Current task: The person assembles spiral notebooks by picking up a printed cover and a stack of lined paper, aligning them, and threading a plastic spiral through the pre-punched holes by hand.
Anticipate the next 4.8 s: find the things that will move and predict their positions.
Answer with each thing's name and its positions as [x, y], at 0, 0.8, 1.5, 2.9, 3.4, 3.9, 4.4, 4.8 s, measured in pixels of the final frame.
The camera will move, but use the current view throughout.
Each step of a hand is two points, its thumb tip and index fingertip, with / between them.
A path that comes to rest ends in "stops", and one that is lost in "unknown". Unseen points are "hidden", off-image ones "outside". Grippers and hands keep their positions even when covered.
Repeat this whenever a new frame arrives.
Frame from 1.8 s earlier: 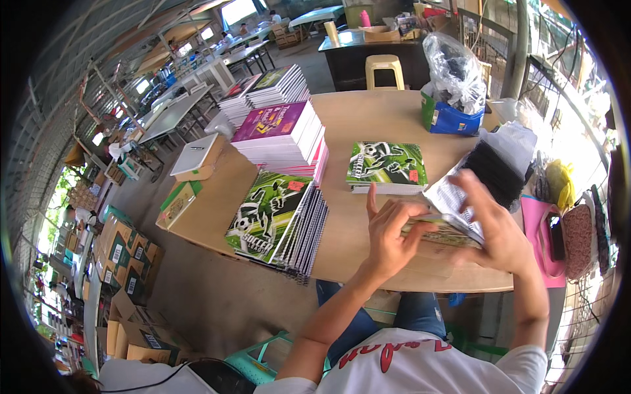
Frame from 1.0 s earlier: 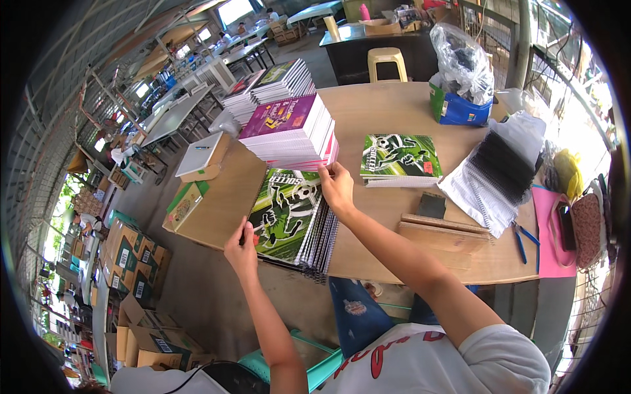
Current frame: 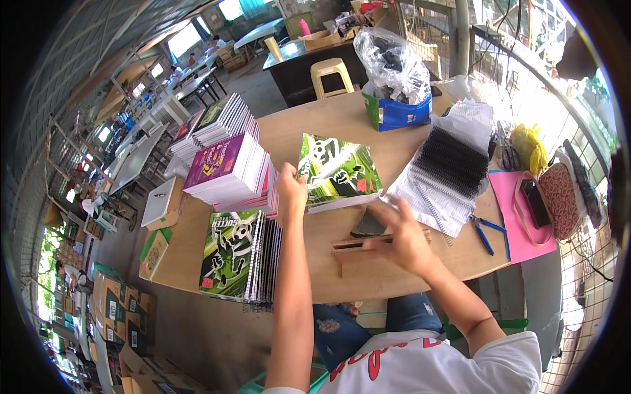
green soccer notebook: [337, 169] [380, 233] [357, 241] [363, 245] stops
black spiral coil: hidden hidden [437, 193] [443, 235] [442, 236] [439, 233] stops
left hand: [309, 180]/[296, 178] [332, 258]/[325, 240] [400, 238]/[405, 229] [407, 240]/[404, 237] [405, 242]/[403, 240] [405, 241]/[404, 240] [396, 240]/[399, 235] [400, 241]/[402, 236]
right hand: [372, 243]/[374, 201] [405, 246]/[410, 221] [425, 195]/[424, 183] [420, 247]/[419, 234] [422, 247]/[422, 238] [417, 249]/[415, 237] stops

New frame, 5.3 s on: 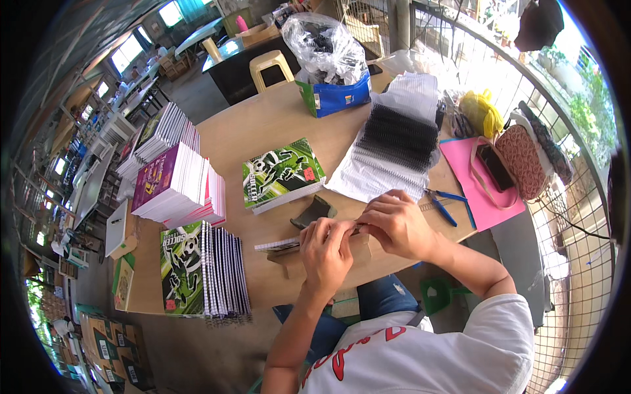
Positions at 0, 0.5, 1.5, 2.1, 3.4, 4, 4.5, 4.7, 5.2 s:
green soccer notebook: [311, 241] [313, 240] [315, 240] [317, 240] [328, 235] stops
dark green rubber pad: [314, 211] [314, 211] [352, 191] [367, 204] [325, 210] [340, 208] [347, 218] [368, 186] [340, 218]
left hand: [348, 229]/[350, 225] [355, 225]/[351, 223] [353, 234]/[339, 233] [353, 236]/[332, 224] [330, 236]/[298, 234] [327, 238]/[312, 232] [325, 236]/[318, 233] [328, 237]/[319, 234] [321, 241]/[316, 236]
right hand: [365, 235]/[362, 221] [365, 231]/[365, 221] [362, 194]/[347, 200] [371, 214]/[357, 220] [339, 221]/[334, 202] [348, 206]/[333, 207] [372, 212]/[343, 217] [399, 167]/[358, 182] [349, 224]/[342, 217]

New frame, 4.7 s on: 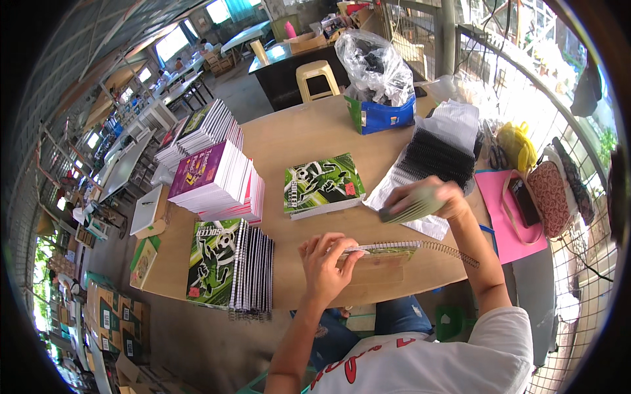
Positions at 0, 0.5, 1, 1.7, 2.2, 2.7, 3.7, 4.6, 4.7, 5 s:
green soccer notebook: [365, 253] [363, 252] [365, 253] [364, 251] [363, 253] [362, 254] [364, 251] [384, 240] stops
black spiral coil: [414, 244] [411, 243] [401, 244] [389, 244] [384, 248] [382, 252] [381, 246] [402, 230] stops
dark green rubber pad: [407, 208] [374, 234] [373, 229] [352, 232] [343, 235] [346, 233] [335, 224] [346, 226] stops
left hand: [360, 250]/[353, 246] [353, 254]/[350, 248] [342, 254]/[336, 249] [328, 254]/[319, 248] [321, 256]/[312, 249] [318, 255]/[314, 250] [320, 254]/[314, 248] [341, 252]/[335, 249] stops
right hand: [437, 193]/[396, 202] [382, 241]/[375, 234] [375, 219]/[359, 228] [354, 228]/[347, 231] [354, 231]/[336, 239] [361, 225]/[337, 230] [345, 232]/[333, 221] [352, 255]/[349, 244] [351, 257]/[347, 244] [347, 277]/[333, 224]

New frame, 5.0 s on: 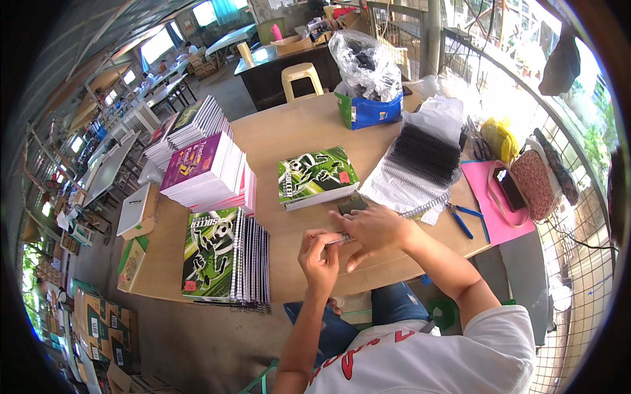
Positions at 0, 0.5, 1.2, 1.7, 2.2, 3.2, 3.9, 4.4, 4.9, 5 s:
green soccer notebook: [385, 227] [385, 226] [380, 225] [379, 224] [372, 226] [369, 227] [368, 229] [367, 232] [366, 231] [368, 227]
black spiral coil: [399, 217] [397, 219] [389, 217] [386, 217] [379, 218] [372, 221] [369, 222] hidden hidden hidden
blue-handled pliers: [461, 217] [461, 217] [461, 217] [461, 217] [461, 217] [471, 208] [417, 188] [311, 202] [335, 225] [344, 216]
left hand: [339, 238]/[335, 235] [334, 237]/[330, 235] [330, 238]/[322, 232] [328, 237]/[313, 223] [317, 236]/[300, 220] [327, 233]/[323, 226] [330, 232]/[324, 230] [332, 237]/[325, 229] [335, 238]/[325, 233] [338, 232]/[324, 223]
right hand: [348, 262]/[331, 210] [343, 237]/[344, 226] [345, 239]/[336, 225] [340, 246]/[334, 228] [328, 243]/[323, 228] [468, 216]/[478, 200] [430, 201]/[414, 169] [340, 221]/[329, 223] [358, 235]/[358, 224] [368, 219]/[360, 199]

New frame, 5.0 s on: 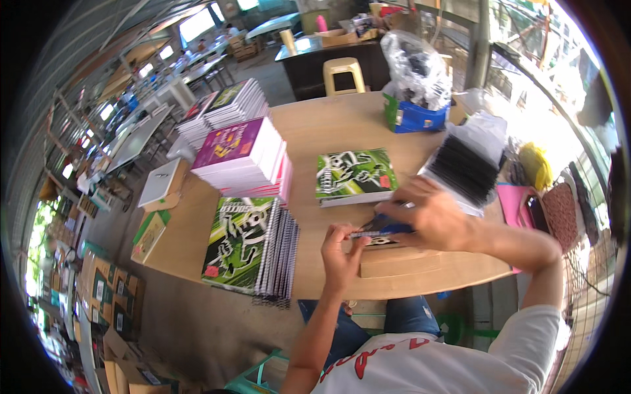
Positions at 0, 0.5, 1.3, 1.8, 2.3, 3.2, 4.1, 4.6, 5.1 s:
green soccer notebook: [402, 236] [223, 230] [237, 241] stops
green soccer notebook: [356, 173] [356, 173] [356, 173] [356, 195] [353, 228] [379, 239] [387, 236] [388, 236] [388, 246]
black spiral coil: hidden [223, 171] [264, 246] stops
black spiral coil: hidden hidden hidden hidden hidden [436, 187] [462, 218] [462, 220] [466, 225]
blue-handled pliers: [386, 225] [492, 215] [498, 229] stops
left hand: [373, 238]/[360, 227] [184, 218]/[177, 195] [321, 183]/[304, 179] [317, 220]/[300, 205] [317, 249]/[291, 233] [347, 250]/[334, 232] [422, 233]/[428, 222] [426, 230]/[427, 225] [419, 250]/[431, 242]
right hand: [407, 230]/[402, 210] [487, 219]/[492, 205] [415, 251]/[412, 227] [405, 196]/[410, 178] [394, 224]/[392, 217] [424, 190]/[423, 184] [445, 225]/[440, 218] [443, 229]/[439, 221] [446, 248]/[443, 240]

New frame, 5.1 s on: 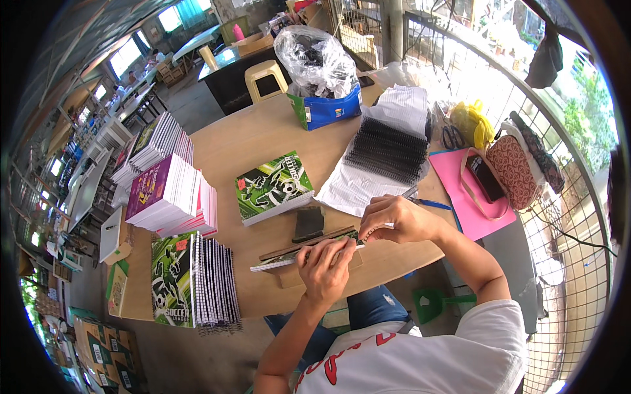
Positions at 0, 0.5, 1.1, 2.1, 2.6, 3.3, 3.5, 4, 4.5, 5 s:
green soccer notebook: [306, 255] [304, 246] [304, 245] [305, 252] [306, 251] [308, 250] [305, 253] [309, 250] [315, 250] [318, 250]
black spiral coil: [388, 214] [385, 214] [385, 213] [383, 224] [374, 227] [390, 246] [397, 242] [387, 245] [372, 240] [361, 242]
dark green rubber pad: [309, 223] [309, 223] [309, 223] [309, 223] [311, 225] [368, 226] [365, 229] [346, 231] [333, 222] [326, 223]
left hand: [344, 250]/[354, 241] [346, 235]/[345, 228] [344, 232]/[341, 226] [343, 242]/[341, 242] [364, 239]/[354, 233] [342, 250]/[333, 244] [341, 252]/[332, 244] [341, 251]/[320, 227] [314, 249]/[284, 244] [316, 251]/[284, 237]
right hand: [370, 244]/[364, 237] [368, 231]/[364, 222] [366, 227]/[363, 222] [361, 246]/[361, 234] [316, 225]/[309, 211] [376, 223]/[359, 229] [367, 231]/[354, 232] [354, 236]/[354, 230] [340, 234]/[333, 228] [326, 232]/[318, 229]

